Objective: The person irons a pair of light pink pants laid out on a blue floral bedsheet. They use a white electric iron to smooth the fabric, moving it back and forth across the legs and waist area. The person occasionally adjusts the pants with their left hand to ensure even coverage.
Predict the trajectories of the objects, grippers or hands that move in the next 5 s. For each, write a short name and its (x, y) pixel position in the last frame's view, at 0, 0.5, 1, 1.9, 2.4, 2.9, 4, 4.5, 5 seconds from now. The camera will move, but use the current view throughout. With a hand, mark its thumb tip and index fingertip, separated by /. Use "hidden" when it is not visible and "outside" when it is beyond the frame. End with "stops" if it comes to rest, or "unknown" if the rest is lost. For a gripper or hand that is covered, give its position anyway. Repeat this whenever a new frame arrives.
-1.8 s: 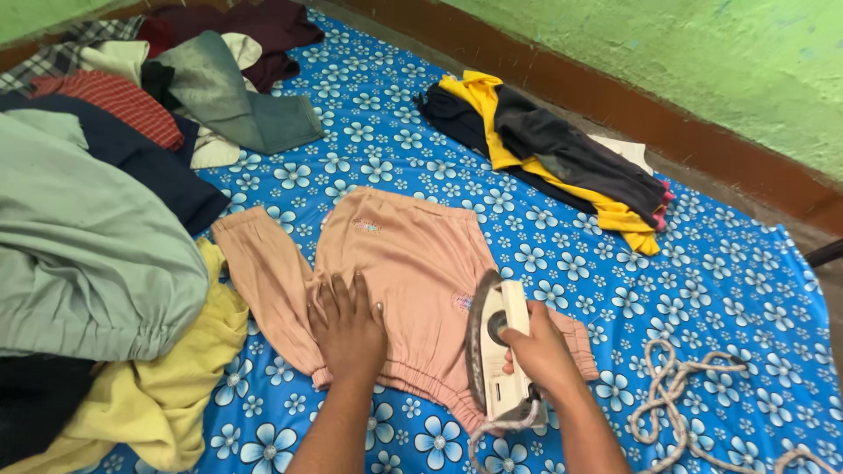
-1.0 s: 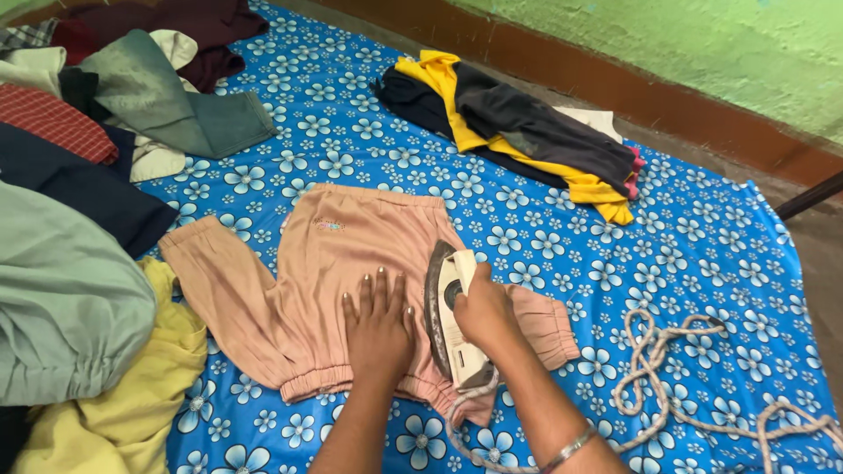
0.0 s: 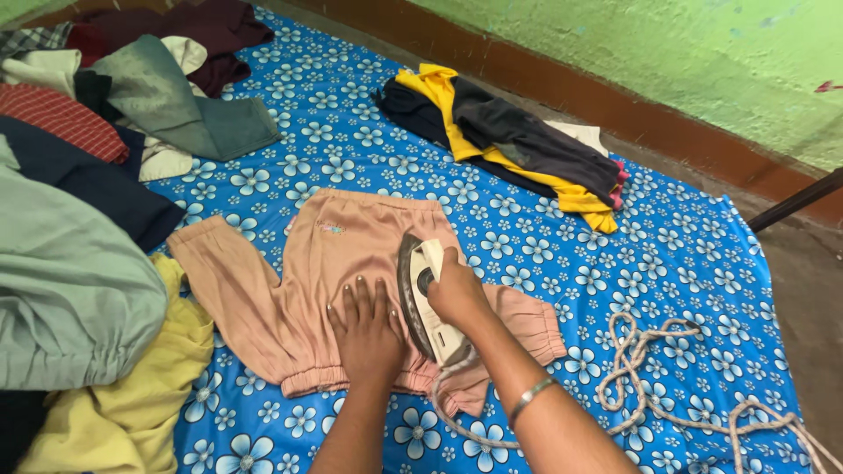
white electric iron: (429, 300) (418, 275) (406, 292) (395, 276) (392, 248) (395, 295) (398, 259) (394, 283) (400, 275)
left hand: (393, 312)/(379, 278) (382, 314)/(364, 285) (375, 314)/(360, 285) (366, 322)/(350, 288) stops
right hand: (438, 283)/(453, 260) (428, 253)/(440, 228) (417, 275)/(422, 249) (404, 261)/(401, 220) (399, 233)/(391, 198) (402, 283)/(394, 255) (409, 242)/(409, 215) (408, 270)/(409, 243) (408, 265)/(413, 228)

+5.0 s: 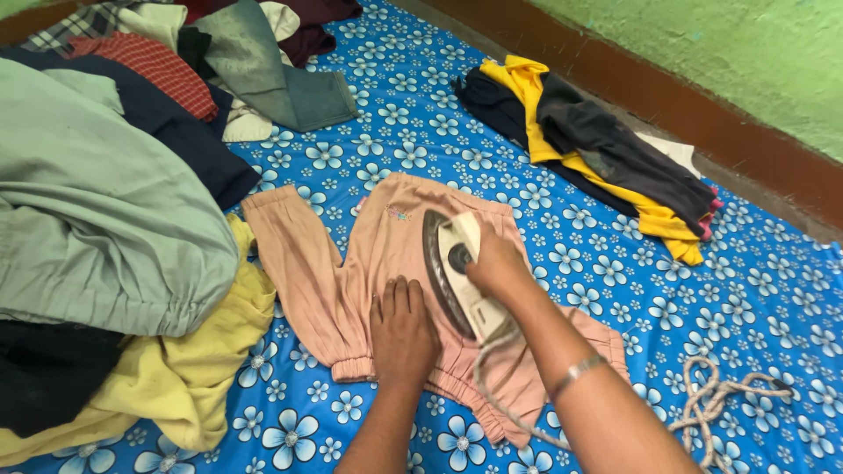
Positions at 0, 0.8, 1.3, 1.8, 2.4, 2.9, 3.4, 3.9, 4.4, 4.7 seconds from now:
white electric iron: (462, 275) (490, 299) (485, 273) (471, 261) (454, 255) (439, 254) (417, 268) (421, 277) (419, 291) (428, 265)
left hand: (424, 314)/(412, 280) (423, 311)/(410, 277) (422, 310)/(411, 277) (422, 310)/(411, 277) (422, 311)/(407, 277) (424, 310)/(410, 280) (404, 307)/(392, 289) (351, 303)/(338, 264) (350, 305)/(329, 260) (352, 304)/(327, 260)
right hand: (473, 267)/(483, 230) (505, 291)/(514, 262) (500, 266)/(503, 230) (487, 249)/(476, 212) (476, 241)/(458, 201) (455, 241)/(437, 208) (440, 255)/(420, 231) (444, 266)/(428, 248) (442, 281)/(424, 264) (449, 252)/(431, 204)

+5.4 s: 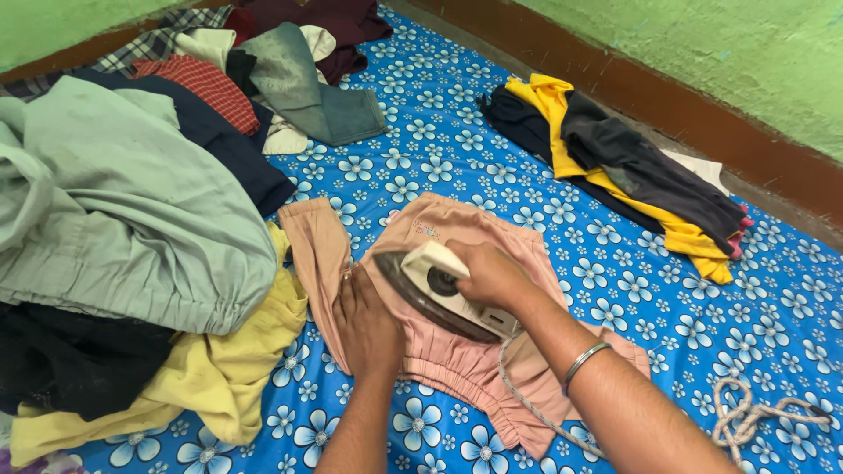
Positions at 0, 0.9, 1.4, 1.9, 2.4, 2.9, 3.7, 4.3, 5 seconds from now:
white electric iron: (441, 292) (457, 311) (483, 284) (501, 268) (513, 274) (559, 240) (610, 291) (796, 336) (796, 336)
light pink garment: (435, 334) (435, 334) (435, 334) (435, 334) (435, 334) (477, 298) (435, 219) (501, 279) (588, 230)
left hand: (388, 308)/(355, 265) (376, 306)/(364, 267) (378, 307)/(366, 267) (384, 305)/(367, 274) (459, 411)/(459, 335) (421, 345)/(431, 313) (421, 114)/(427, 111) (491, 192)/(495, 178) (493, 181)/(494, 172)
right hand: (460, 283)/(446, 261) (472, 301)/(464, 279) (493, 273)/(491, 251) (508, 256)/(509, 235) (504, 257)/(517, 231) (540, 255)/(556, 227) (574, 318)/(585, 312) (522, 247)/(502, 219) (719, 153)/(685, 126)

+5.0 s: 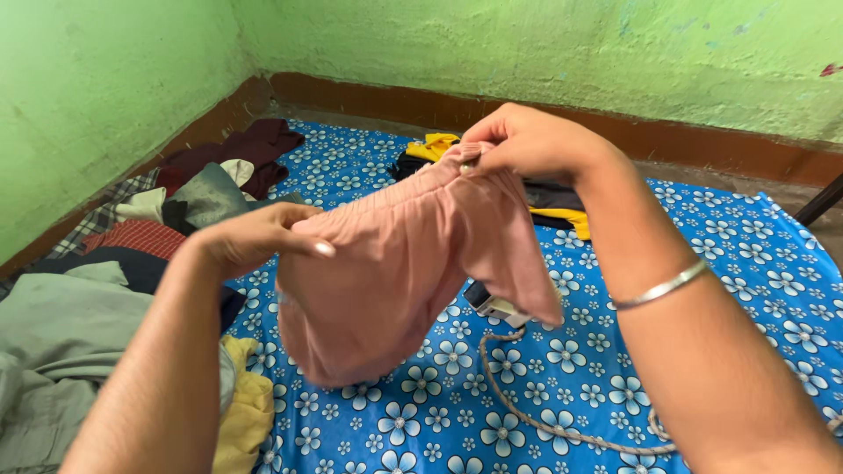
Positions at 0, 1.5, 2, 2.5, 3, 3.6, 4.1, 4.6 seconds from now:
white electric iron: (495, 305) (495, 305) (497, 269) (470, 269) (461, 344) (446, 355) (430, 353) (420, 342)
light pink garment: (402, 263) (356, 326) (364, 322) (396, 346) (401, 371) stops
left hand: (330, 252)/(342, 241) (444, 436)/(442, 364) (472, 380)/(456, 339) (556, 418)/(551, 366) (445, 385)/(439, 376) (424, 450)/(366, 380) (414, 438)/(369, 377) (407, 434)/(374, 383)
right hand: (468, 178)/(446, 165) (490, 388)/(480, 365) (527, 287)/(534, 277) (477, 288)/(484, 265) (428, 338)/(438, 320) (414, 332)/(429, 314) (407, 333)/(421, 316) (402, 321)/(412, 304)

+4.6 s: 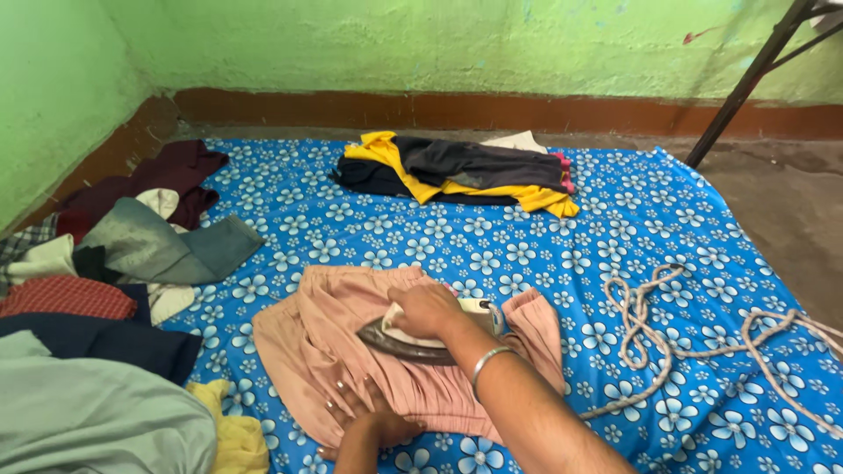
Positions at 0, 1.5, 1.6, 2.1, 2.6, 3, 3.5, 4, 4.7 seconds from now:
white electric iron: (424, 332) (429, 316) (435, 317) (430, 340) (424, 313) (440, 299) (409, 304) (420, 305) (423, 297)
light pink garment: (393, 362) (387, 340) (385, 338) (375, 339) (371, 325) (371, 325) (371, 325) (371, 325) (400, 344)
left hand: (421, 426)/(374, 387) (408, 403)/(392, 388) (392, 383)/(377, 372) (324, 273)/(311, 276) (396, 334)/(359, 309) (404, 374)/(368, 342) (384, 378)/(342, 355) (444, 384)/(438, 362) (502, 434)/(500, 380)
right hand: (393, 318)/(399, 300) (410, 283)/(425, 267) (408, 275)/(427, 267) (453, 250)/(454, 242) (419, 299)/(431, 281) (439, 286)/(448, 266) (408, 286)/(417, 269) (414, 289)/(420, 254) (591, 310)/(607, 288)

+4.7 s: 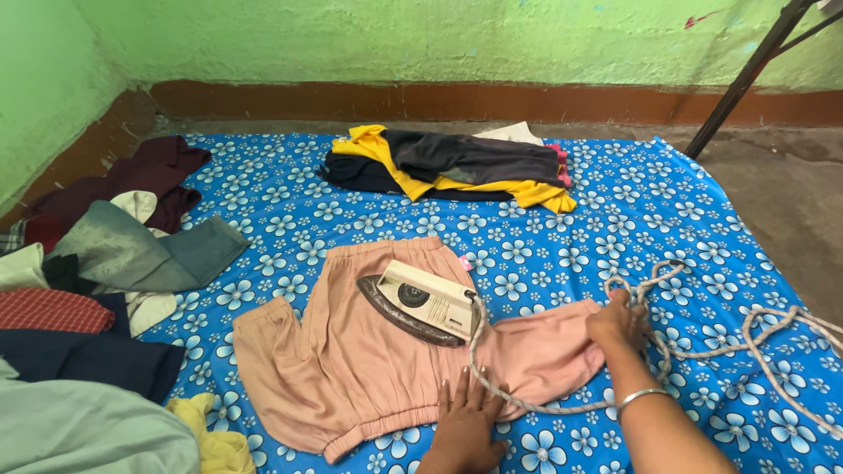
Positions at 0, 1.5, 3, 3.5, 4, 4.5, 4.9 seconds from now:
white electric iron: (419, 304) (385, 360) (400, 329) (396, 332) (391, 327) (383, 320) (377, 325)
light pink garment: (395, 353) (369, 386) (388, 368) (383, 371) (380, 363) stops
left hand: (503, 447)/(500, 389) (204, 373)/(186, 375) (370, 437)/(367, 418) (457, 439)/(464, 412) (383, 386)/(332, 360) stops
right hand: (592, 314)/(609, 290) (379, 349)/(385, 327) (386, 312)/(391, 287) (385, 316)/(390, 298) (377, 311)/(382, 292) (368, 306)/(376, 288) (368, 312)/(372, 289)

